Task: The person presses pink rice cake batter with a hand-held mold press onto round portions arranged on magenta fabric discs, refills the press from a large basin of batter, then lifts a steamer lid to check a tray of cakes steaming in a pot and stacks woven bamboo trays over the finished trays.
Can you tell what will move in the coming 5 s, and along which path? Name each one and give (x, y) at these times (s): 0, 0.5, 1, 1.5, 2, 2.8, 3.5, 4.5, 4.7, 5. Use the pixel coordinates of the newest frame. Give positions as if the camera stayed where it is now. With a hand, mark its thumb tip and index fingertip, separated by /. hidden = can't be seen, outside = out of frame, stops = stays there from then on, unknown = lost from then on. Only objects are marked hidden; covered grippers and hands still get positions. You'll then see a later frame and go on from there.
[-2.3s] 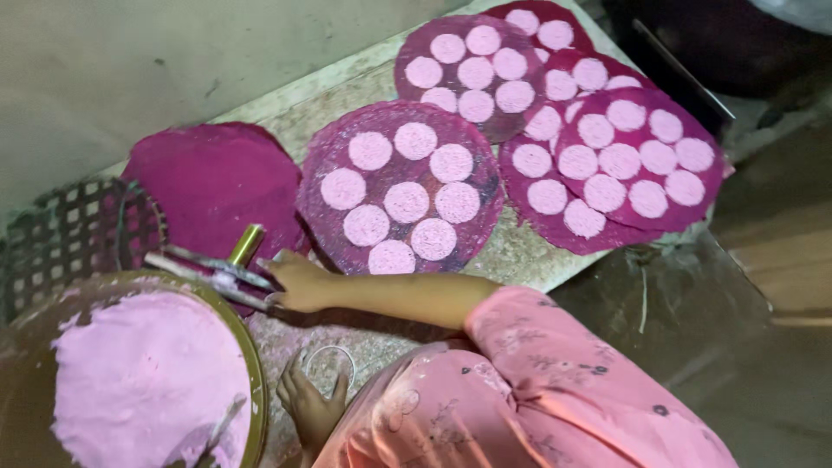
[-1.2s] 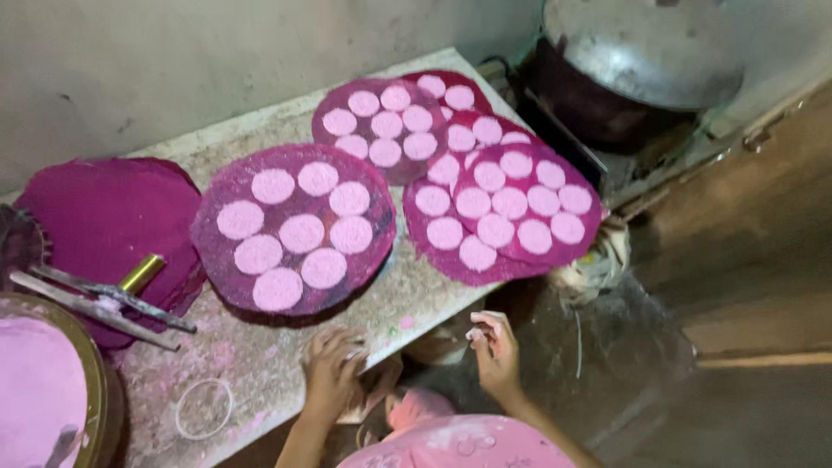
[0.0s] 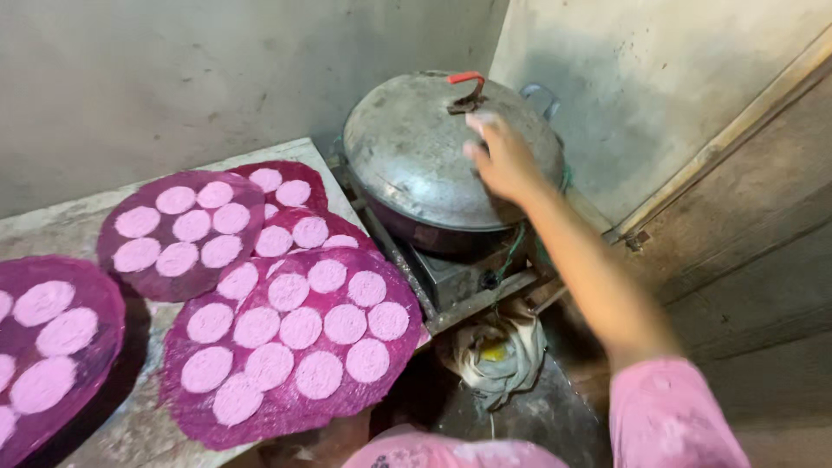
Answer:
domed metal steamer lid: (449, 149) (450, 165) (517, 153) (575, 143) (560, 152) (573, 151) (573, 151) hidden hidden hidden
magenta fabric disc with pink cakes: hidden hidden (453, 148) (453, 148) (453, 148) (453, 148) (459, 144) outside outside outside
magenta fabric disc with pink cakes: hidden hidden (396, 196) (396, 196) (396, 196) (396, 196) (434, 169) outside outside outside
brown woven bamboo tray: hidden hidden (479, 228) (479, 228) (479, 228) (479, 228) (505, 198) outside outside outside
woven bamboo tray with green strings: hidden hidden hidden hidden hidden (475, 276) (486, 239) outside outside outside
right hand: (464, 150)/(465, 120) (438, 85)/(442, 88) unknown

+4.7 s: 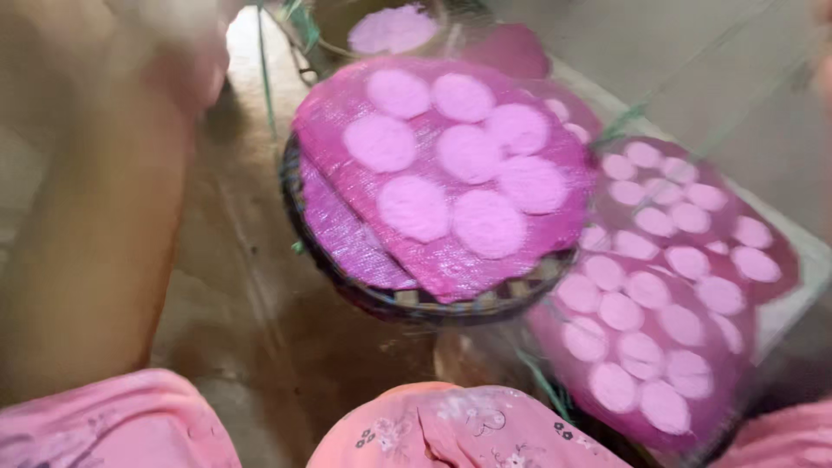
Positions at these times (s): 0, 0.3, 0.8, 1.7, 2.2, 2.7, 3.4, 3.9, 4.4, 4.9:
magenta fabric disc with pink cakes: (449, 169) (287, 164) (227, 84) outside outside (334, 26) (321, 11) outside outside outside
magenta fabric disc with pink cakes: (348, 234) (219, 226) (161, 113) outside outside outside outside outside outside outside
brown woven bamboo tray: (449, 302) (293, 257) (223, 145) outside outside outside stops
woven bamboo tray with green strings: (442, 319) (299, 281) (240, 185) (238, 18) (262, 8) hidden hidden hidden hidden hidden
left hand: outside (79, 22)/(106, 44) outside/(94, 10) outside outside outside outside outside outside outside
right hand: (811, 9)/(784, 26) outside outside outside outside (279, 60)/(284, 51) (352, 15)/(354, 15) outside outside (324, 28)/(331, 34)

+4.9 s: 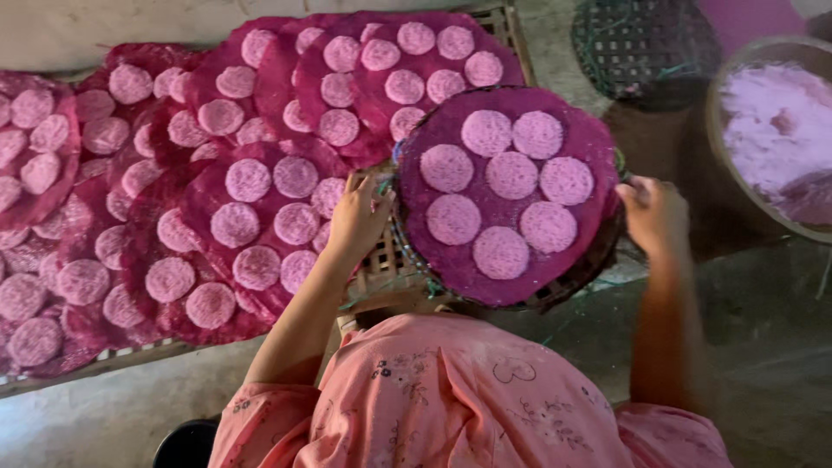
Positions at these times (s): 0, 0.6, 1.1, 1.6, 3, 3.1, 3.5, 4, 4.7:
magenta fabric disc with pink cakes: (504, 192) (520, 185) (346, 146) (306, 214) stops
brown woven bamboo tray: (546, 289) (546, 289) (546, 289) (520, 196) (803, 107) stops
small green plastic cup: hidden hidden hidden hidden (597, 158) (602, 154) (428, 152) (504, 284) (674, 200)
small blue plastic cup: hidden hidden hidden hidden (413, 154) (413, 154) (413, 154) (491, 283) hidden
left hand: (390, 194)/(380, 177) (421, 174)/(416, 169) (228, 120)/(225, 109) (336, 213)/(339, 198) (374, 246)/(365, 226) (371, 246)/(362, 225) (380, 250)/(375, 230) (393, 258)/(394, 235) (412, 212)/(398, 191)
right hand: (620, 185)/(637, 178) (614, 128)/(623, 129) (469, 106)/(476, 99) (625, 193)/(646, 181) (588, 167)/(613, 127) (592, 160)/(615, 118) (432, 173)/(424, 127) (499, 306)/(488, 256) (648, 193)/(707, 174)

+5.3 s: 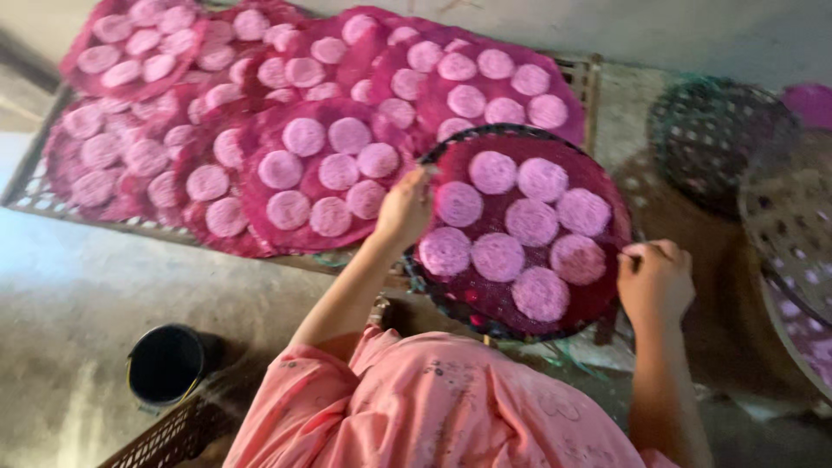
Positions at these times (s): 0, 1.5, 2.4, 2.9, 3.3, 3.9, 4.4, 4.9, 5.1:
magenta fabric disc with pink cakes: (520, 231) (203, 110) (155, 161) stops
dark woven bamboo tray: (514, 331) (514, 331) (507, 236) (794, 220) outside stops
small red plastic cup: hidden hidden hidden (460, 162) (451, 151) (480, 313) hidden hidden hidden
small bright pink plastic cup: hidden hidden hidden (486, 311) (486, 311) (486, 311) (531, 294) (696, 307) hidden
small maroon plastic cup: hidden hidden hidden (601, 243) (601, 243) (604, 256) (548, 282) (703, 313) (685, 304)
left hand: (429, 193)/(432, 175) (46, 127)/(40, 96) (404, 228)/(405, 212) (478, 175)/(478, 142) (468, 159)/(453, 121) (468, 342)/(505, 302) (514, 311)/(536, 238) (509, 259)/(514, 204) (432, 212)/(427, 180)
right hand: (622, 254)/(629, 256) (282, 29)/(276, 16) (624, 269)/(643, 272) outside (605, 248)/(661, 229) (605, 255)/(625, 248) (547, 290)/(573, 263) (660, 296)/(723, 293) (661, 282)/(719, 275)

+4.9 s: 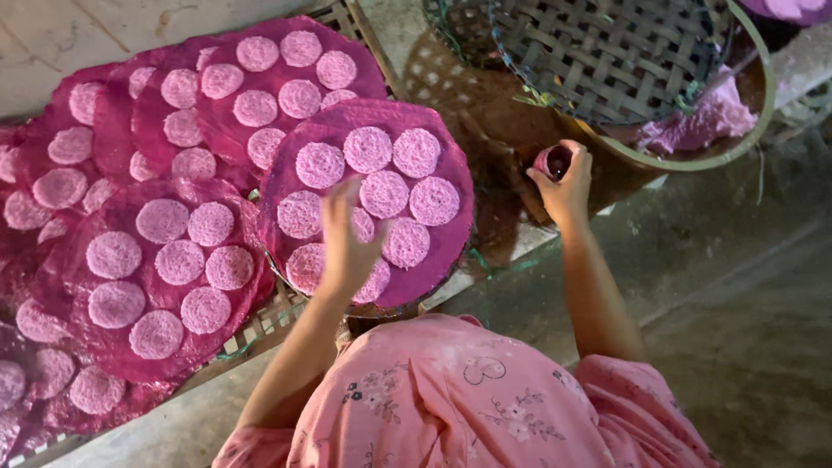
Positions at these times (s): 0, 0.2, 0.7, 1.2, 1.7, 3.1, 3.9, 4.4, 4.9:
magenta fabric disc with pink cakes: (368, 202) (368, 202) (382, 193) (194, 209) (124, 297) stops
small maroon plastic cup: (556, 161) (539, 165) (539, 165) (539, 165) (539, 165) (539, 165) (539, 165) (539, 165) hidden
small green plastic cup: hidden hidden hidden hidden hidden (284, 233) (395, 278) (429, 248) hidden
small orange plastic cup: hidden hidden hidden hidden hidden (392, 286) (397, 292) (423, 250) hidden
small blue plastic cup: hidden hidden hidden hidden hidden (415, 132) (416, 216) (442, 248) (548, 157)
left hand: (389, 226)/(355, 178) (297, 231)/(268, 207) (280, 216)/(259, 185) (27, 265)/(38, 239) (232, 255)/(222, 239) (297, 226)/(271, 191) (394, 304)/(375, 250) (368, 291)/(351, 245) (298, 262)/(264, 240)
right hand: (522, 167)/(562, 133) (516, 156)/(549, 122) (461, 143)/(470, 141) (279, 185)/(286, 179) (461, 171)/(470, 150) (517, 155)/(567, 108) (408, 224)/(402, 192) (435, 265)/(439, 220) (519, 158)/(569, 112)

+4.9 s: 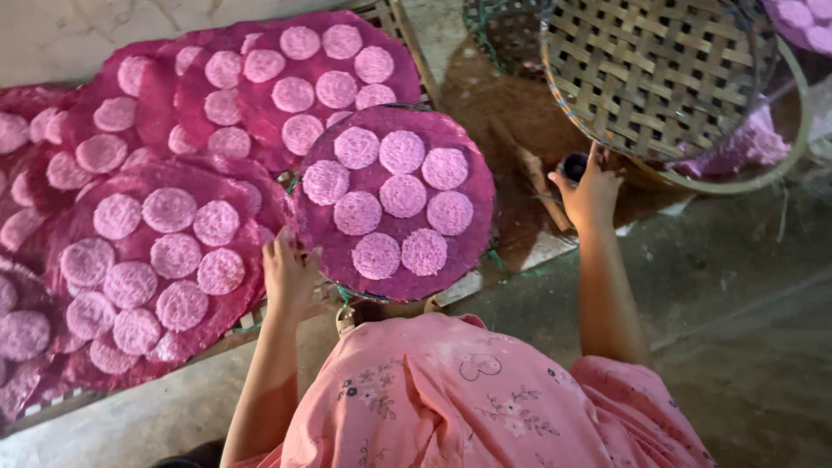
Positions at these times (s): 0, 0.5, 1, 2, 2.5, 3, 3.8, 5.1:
magenta fabric disc with pink cakes: (393, 202) (404, 194) (295, 204) (193, 265) stops
magenta fabric disc with pink cakes: hidden hidden hidden (387, 209) (387, 209) (387, 209) (387, 209) (249, 184)
brown woven bamboo tray: hidden (413, 289) (413, 289) (455, 129) (660, 45) stops
small maroon plastic cup: hidden hidden hidden (318, 176) (323, 176) (388, 276) hidden hidden
small yellow plastic cup: hidden hidden hidden hidden (463, 156) (475, 154) (507, 194) (582, 157)
left hand: (320, 251)/(289, 225) (323, 222)/(316, 205) (151, 217)/(145, 183) (322, 224)/(308, 194) (343, 182)/(309, 149) (397, 294)/(387, 244) (401, 259)/(368, 203) (161, 169)/(177, 143)
right hand: (545, 167)/(600, 126) (483, 160)/(488, 158) (381, 176)/(386, 174) (588, 150)/(583, 150) (507, 158)/(535, 124) (459, 142)/(483, 120) (496, 210)/(515, 171) (406, 189)/(409, 186)

